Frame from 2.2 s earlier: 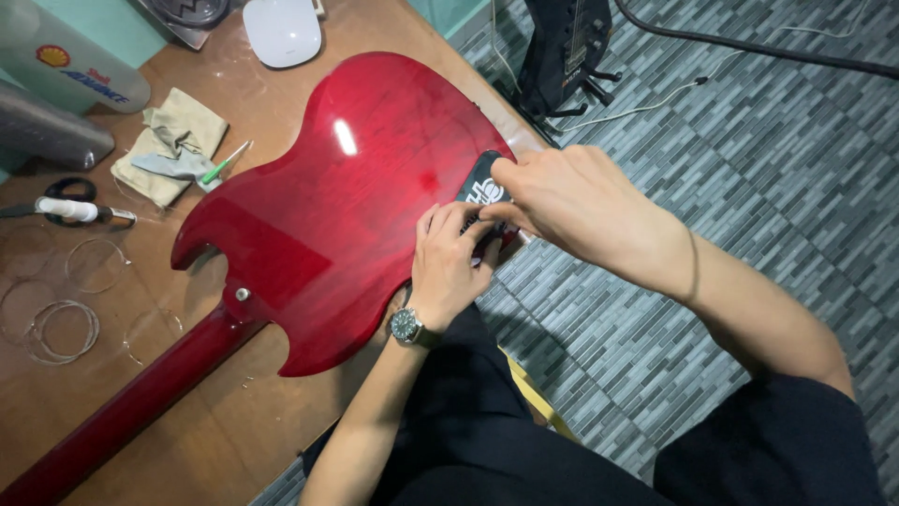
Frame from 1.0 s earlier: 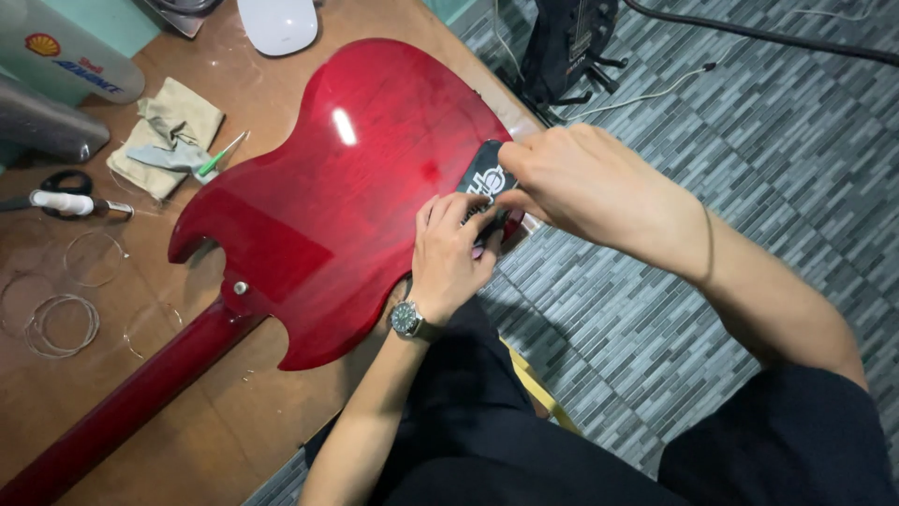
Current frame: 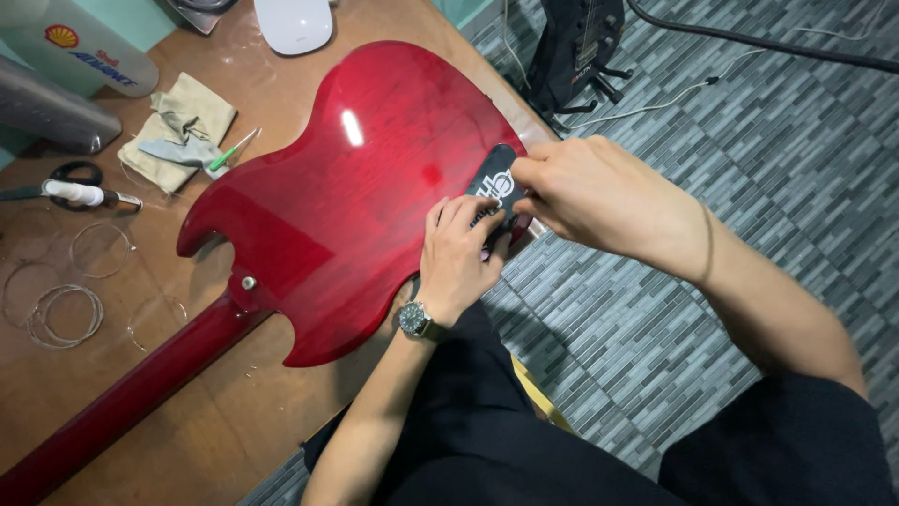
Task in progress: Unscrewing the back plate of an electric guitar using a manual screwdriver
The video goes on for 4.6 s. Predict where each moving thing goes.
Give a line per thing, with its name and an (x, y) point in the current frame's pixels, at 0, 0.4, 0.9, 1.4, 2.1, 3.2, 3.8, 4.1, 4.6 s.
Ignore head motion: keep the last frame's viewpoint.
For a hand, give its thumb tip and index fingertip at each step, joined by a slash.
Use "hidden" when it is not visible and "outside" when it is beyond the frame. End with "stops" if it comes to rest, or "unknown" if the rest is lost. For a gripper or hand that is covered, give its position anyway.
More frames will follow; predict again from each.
black-handled screwdriver: (514, 204) (532, 192) (525, 195) (525, 191) (528, 195) (524, 191) (531, 187) (530, 191) (532, 183)
left hand: (507, 235)/(504, 214) (531, 220)/(530, 187) (541, 214)/(534, 215) (538, 211)/(543, 188) (538, 209)/(534, 181) (539, 208)/(538, 180) (535, 211)/(531, 174) (530, 217)/(533, 167) (523, 212)/(526, 171)
right hand: (527, 206)/(530, 191) (523, 208)/(532, 178) (541, 205)/(519, 186) (533, 200)/(552, 186) (547, 209)/(501, 173) (530, 191)/(548, 176) (544, 197)/(521, 162) (536, 196)/(520, 164) (533, 193)/(522, 163)

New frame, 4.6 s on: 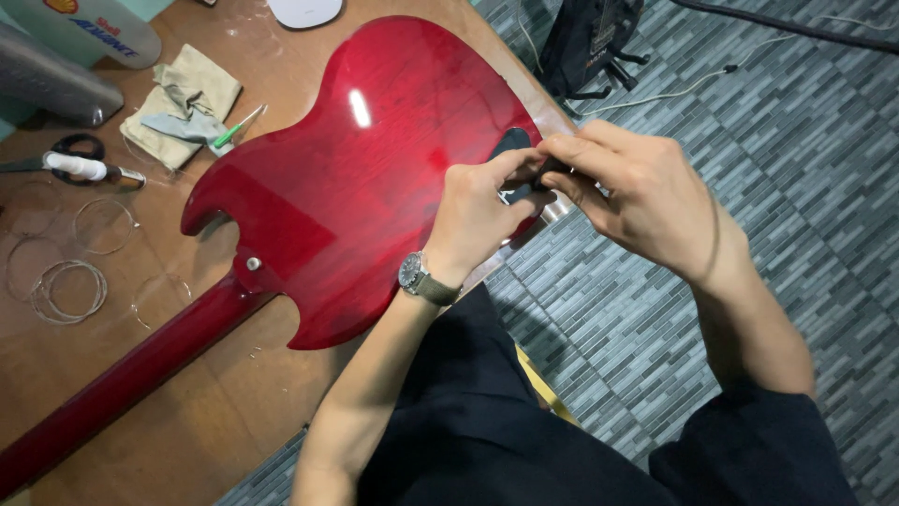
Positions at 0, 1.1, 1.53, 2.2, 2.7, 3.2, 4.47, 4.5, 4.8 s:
black-handled screwdriver: (548, 169) (575, 186) (531, 199) (523, 203) (506, 225) (548, 198) (513, 134) (511, 136) (498, 145)
left hand: (537, 199)/(542, 156) (253, 351)/(259, 350) (257, 347)/(259, 348) (259, 344)/(251, 336) (359, 274)/(350, 283) (470, 180)/(461, 166) (458, 161)/(462, 147) (450, 161)/(456, 148) (454, 175)/(461, 168)
right hand: (550, 179)/(540, 146) (576, 186)/(601, 146) (539, 193)/(554, 156) (527, 195)/(547, 152) (509, 221)/(539, 170) (552, 194)/(586, 158) (497, 161)/(502, 159) (497, 163)/(501, 161) (490, 171)/(495, 171)

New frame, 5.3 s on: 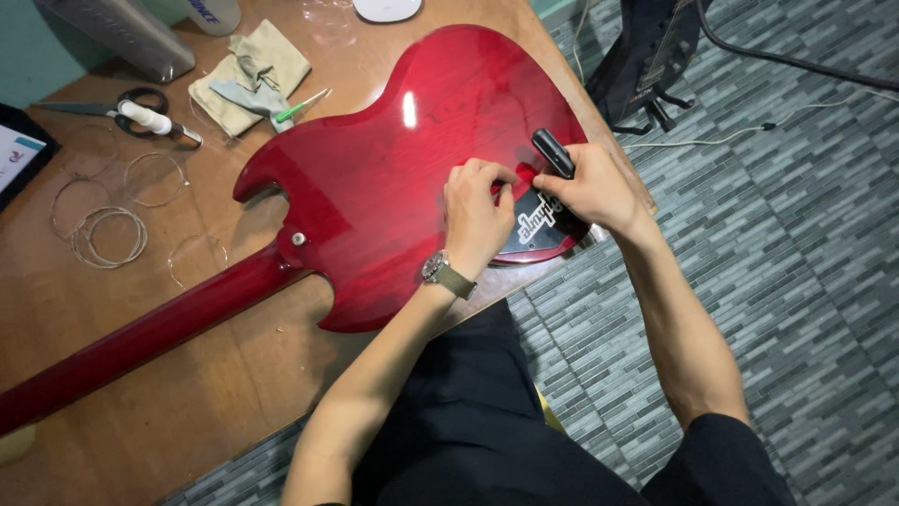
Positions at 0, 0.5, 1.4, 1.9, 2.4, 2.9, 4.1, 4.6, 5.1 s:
black-handled screwdriver: (552, 157) (562, 150) (599, 130) (592, 135) (569, 134) (568, 152) (560, 163) (559, 163) (562, 155)
left hand: (507, 191)/(513, 184) (514, 195)/(519, 186) (538, 191)/(537, 182) (532, 191)/(535, 185) (544, 185)/(539, 185) (525, 202)/(531, 183) (530, 202)/(524, 183) (524, 199)/(526, 184) (512, 200)/(529, 181)
right hand: (536, 185)/(548, 186) (531, 179)/(550, 177) (589, 118)/(602, 104) (577, 125)/(588, 107) (542, 137)/(588, 57) (547, 163)/(586, 140) (528, 182)/(564, 132) (542, 171)/(592, 153) (562, 161)/(567, 147)

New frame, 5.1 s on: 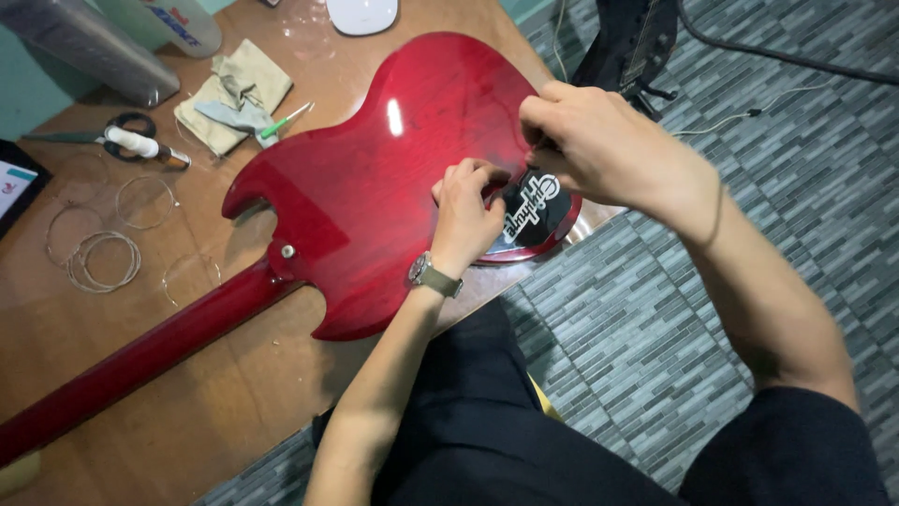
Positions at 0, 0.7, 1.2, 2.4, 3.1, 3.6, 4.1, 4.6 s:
left hand: (494, 199)/(510, 179) (495, 199)/(508, 181) (495, 197)/(508, 183) (530, 177)/(539, 163) (544, 182)/(522, 173) (531, 177)/(536, 169) (535, 180)/(528, 176) (542, 186)/(532, 170)
right hand: (537, 158)/(540, 143) (521, 157)/(565, 140) (556, 169)/(543, 150) (539, 161)/(548, 140) (547, 157)/(543, 158) (550, 161)/(539, 160) (522, 163)/(575, 140) (527, 164)/(579, 161)

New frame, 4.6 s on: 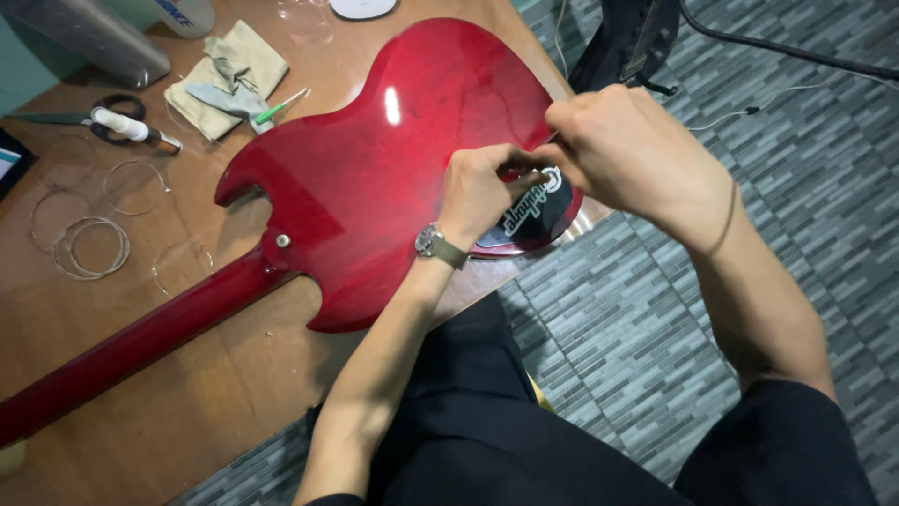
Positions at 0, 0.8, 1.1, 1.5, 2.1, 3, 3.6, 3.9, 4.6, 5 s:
black-handled screwdriver: (545, 149) (547, 147) (548, 148) (541, 153) (539, 150) (546, 147) (552, 140) (550, 140) (578, 100) (525, 231)
left hand: (545, 178)/(535, 161) (543, 175)/(526, 169) (537, 169)/(530, 170) (539, 174)/(531, 164) (529, 169)/(528, 164) (531, 171)/(526, 168) (531, 170)/(527, 169) (530, 170)/(526, 170) (547, 172)/(532, 159) (250, 324)/(254, 311)
right hand: (532, 155)/(585, 153) (526, 157)/(584, 149) (534, 174)/(547, 118) (552, 146)/(562, 155) (529, 146)/(578, 140) (560, 156)/(532, 126) (544, 146)/(542, 119) (539, 151)/(543, 121) (571, 100)/(613, 48) (533, 223)/(513, 202)

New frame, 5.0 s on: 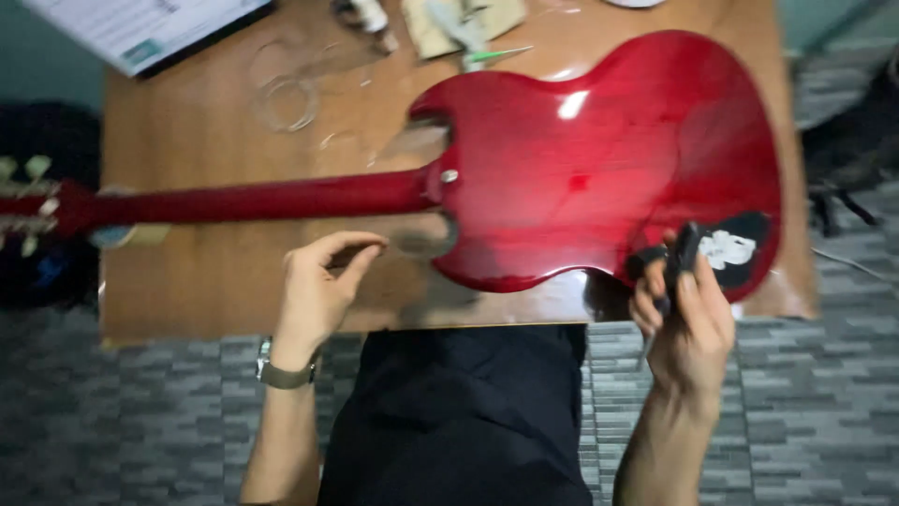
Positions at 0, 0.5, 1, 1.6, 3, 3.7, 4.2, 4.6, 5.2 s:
black-handled screwdriver: (671, 281) (547, 343) (520, 343) (566, 374) (625, 279) (755, 261) (739, 260) (720, 265) (698, 281)
left hand: (378, 249)/(386, 238) (356, 267)/(361, 263) (358, 277)/(363, 265) (548, 337)/(547, 332) (623, 293)/(634, 283) (653, 287)/(642, 276) (649, 282)/(642, 278) (651, 284)/(642, 281) (641, 293)/(639, 280)
right hand: (686, 277)/(672, 248) (529, 352)/(526, 351) (496, 350)/(498, 352) (559, 347)/(560, 338) (647, 297)/(653, 295) (770, 252)/(769, 230) (751, 246)/(753, 232) (698, 248)/(711, 242) (703, 286)/(725, 275)

